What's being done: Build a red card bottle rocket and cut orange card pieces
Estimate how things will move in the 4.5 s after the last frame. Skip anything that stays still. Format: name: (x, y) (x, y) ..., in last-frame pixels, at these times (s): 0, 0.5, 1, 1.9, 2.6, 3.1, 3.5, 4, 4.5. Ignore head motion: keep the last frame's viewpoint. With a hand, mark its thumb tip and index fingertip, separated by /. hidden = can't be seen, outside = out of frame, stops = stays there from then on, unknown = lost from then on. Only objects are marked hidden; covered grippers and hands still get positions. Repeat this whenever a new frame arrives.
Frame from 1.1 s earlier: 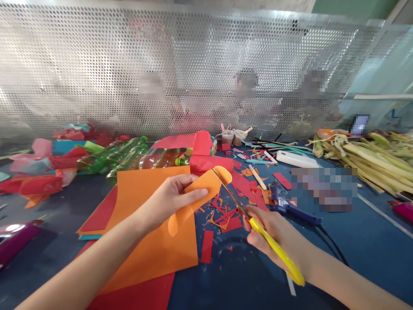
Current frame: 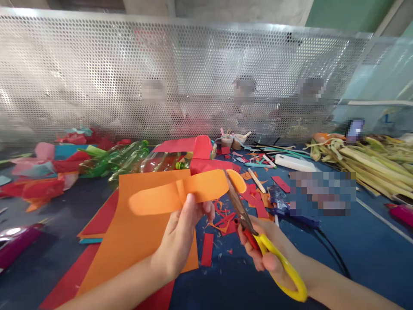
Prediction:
yellow-handled scissors: (257, 237) (257, 237) (257, 232) (256, 230) (253, 230) (254, 230) (256, 229) (255, 230) (252, 214)
rounded orange card strip: (182, 192) (184, 204) (179, 199) (177, 181) (179, 174) (182, 174) (184, 175) (183, 173) (188, 175)
left hand: (193, 195)/(208, 214) (203, 201)/(214, 225) (202, 198)/(209, 221) (193, 184)/(196, 201) (199, 182)/(205, 198) (203, 184)/(212, 207) (204, 184)/(214, 207) (201, 183)/(209, 204) (204, 184)/(207, 199)
right hand: (271, 262)/(244, 244) (262, 268)/(236, 239) (264, 257)/(239, 233) (257, 239)/(247, 237) (252, 255)/(233, 230) (246, 260)/(230, 218) (254, 249)/(234, 231) (255, 246)/(245, 237) (241, 218)/(247, 225)

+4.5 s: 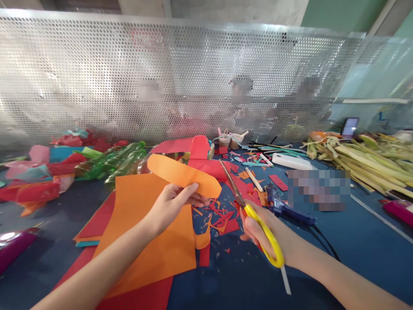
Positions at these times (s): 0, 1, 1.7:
yellow-handled scissors: (248, 214) (255, 195) (240, 212)
rounded orange card strip: (185, 176) (214, 240) (214, 228)
left hand: (201, 185)/(203, 199) (225, 219)/(224, 203) (216, 206)/(212, 197)
right hand: (237, 217)/(244, 224) (240, 209)/(244, 206) (240, 214)/(242, 212)

